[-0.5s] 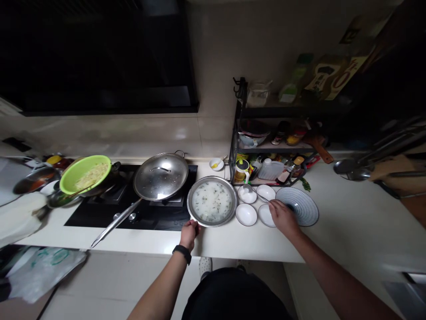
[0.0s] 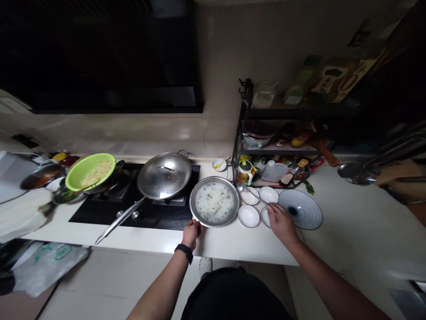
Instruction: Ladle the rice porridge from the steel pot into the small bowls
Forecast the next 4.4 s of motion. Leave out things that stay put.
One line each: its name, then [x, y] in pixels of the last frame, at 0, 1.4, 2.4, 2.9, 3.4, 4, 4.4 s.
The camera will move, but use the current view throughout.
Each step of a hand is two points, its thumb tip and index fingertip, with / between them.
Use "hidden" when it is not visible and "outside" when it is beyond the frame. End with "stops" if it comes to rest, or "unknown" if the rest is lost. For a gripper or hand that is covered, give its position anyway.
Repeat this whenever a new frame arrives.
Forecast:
steel ladle with dark handle: [253, 195] [236, 200] [262, 199] [262, 200] [240, 196] [240, 207] [239, 200]
right hand: [268, 208]/[263, 206] [251, 198]/[251, 206] [273, 210]/[270, 210] [270, 213]/[267, 211] [249, 204]/[246, 204] [253, 205]/[252, 214] [259, 199]/[257, 207]

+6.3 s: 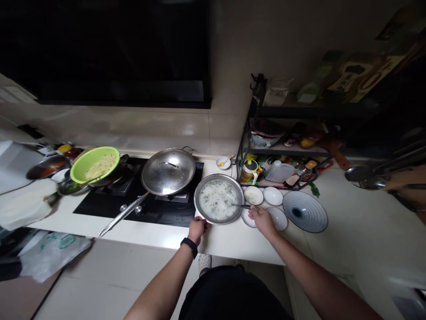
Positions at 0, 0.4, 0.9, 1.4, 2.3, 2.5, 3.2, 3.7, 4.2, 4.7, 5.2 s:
steel ladle with dark handle: [249, 203] [240, 204] [246, 200] [263, 197] [268, 200] [256, 196] [244, 203] [243, 200] [260, 195] [269, 198] [266, 196]

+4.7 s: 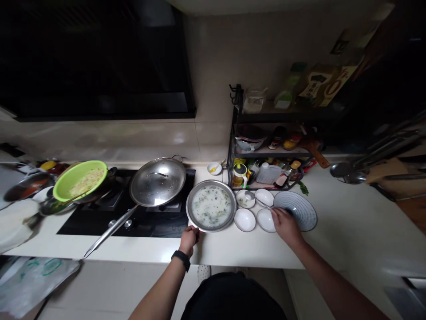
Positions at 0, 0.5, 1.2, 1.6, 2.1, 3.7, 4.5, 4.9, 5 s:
steel ladle with dark handle: [258, 201] [255, 199] [231, 207] [231, 206] [239, 200] [257, 206] [259, 204] [256, 201] [251, 199]
left hand: [198, 229]/[196, 231] [199, 229]/[196, 231] [199, 229]/[196, 231] [199, 228]/[197, 231] [199, 229]/[196, 231] [218, 207]/[214, 214] unknown
right hand: [272, 211]/[269, 212] [266, 212]/[262, 210] [243, 209]/[242, 214] [246, 205]/[245, 214] [258, 201]/[256, 209] [266, 219]/[262, 215] [269, 216]/[264, 214] [269, 215]/[264, 211] [266, 214]/[261, 211]

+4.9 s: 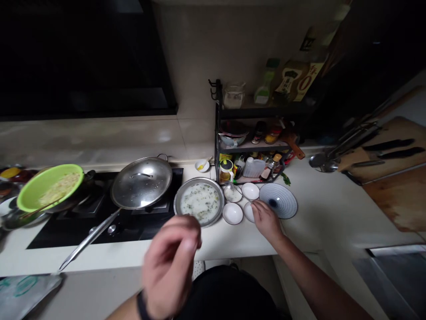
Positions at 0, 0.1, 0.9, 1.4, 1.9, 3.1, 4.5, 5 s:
steel ladle with dark handle: [241, 194] [236, 193] [220, 199] [220, 200] [222, 201] [245, 195] [225, 200] [224, 200]
left hand: [188, 237]/[190, 228] [197, 221]/[199, 218] [192, 228]/[194, 228] [185, 226]/[187, 225] stops
right hand: [252, 206]/[248, 204] [249, 206]/[245, 203] [231, 203]/[228, 207] [232, 198]/[231, 206] [233, 199]/[232, 207] [255, 204]/[252, 204] [235, 198]/[235, 206] [237, 198]/[237, 207]

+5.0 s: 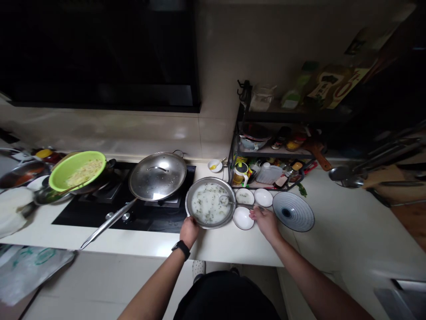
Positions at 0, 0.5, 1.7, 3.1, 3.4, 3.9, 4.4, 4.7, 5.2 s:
steel ladle with dark handle: [238, 204] [251, 199] [233, 202] [256, 200] [260, 202] [254, 199] [233, 204] [236, 207] [236, 202]
right hand: [253, 204]/[251, 213] [272, 203]/[268, 211] [241, 209]/[237, 210] [275, 205]/[273, 212] [273, 209]/[269, 213] [268, 214]/[263, 214] [244, 210]/[241, 214] [247, 207]/[245, 215] [252, 204]/[249, 212]

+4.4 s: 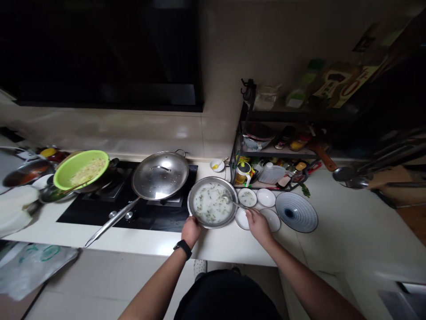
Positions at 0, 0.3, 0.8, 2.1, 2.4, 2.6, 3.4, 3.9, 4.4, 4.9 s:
steel ladle with dark handle: [236, 204] [238, 208] [238, 202] [261, 201] [261, 204] [261, 203] [237, 205] [240, 202] [254, 208] [264, 202]
right hand: [246, 210]/[244, 214] [250, 207]/[248, 216] [255, 204]/[252, 212] [280, 206]/[276, 212] [273, 222]/[268, 218] [272, 221]/[267, 215] [248, 204]/[245, 213] [257, 203]/[255, 212] [271, 211]/[269, 218] [283, 208]/[278, 216]

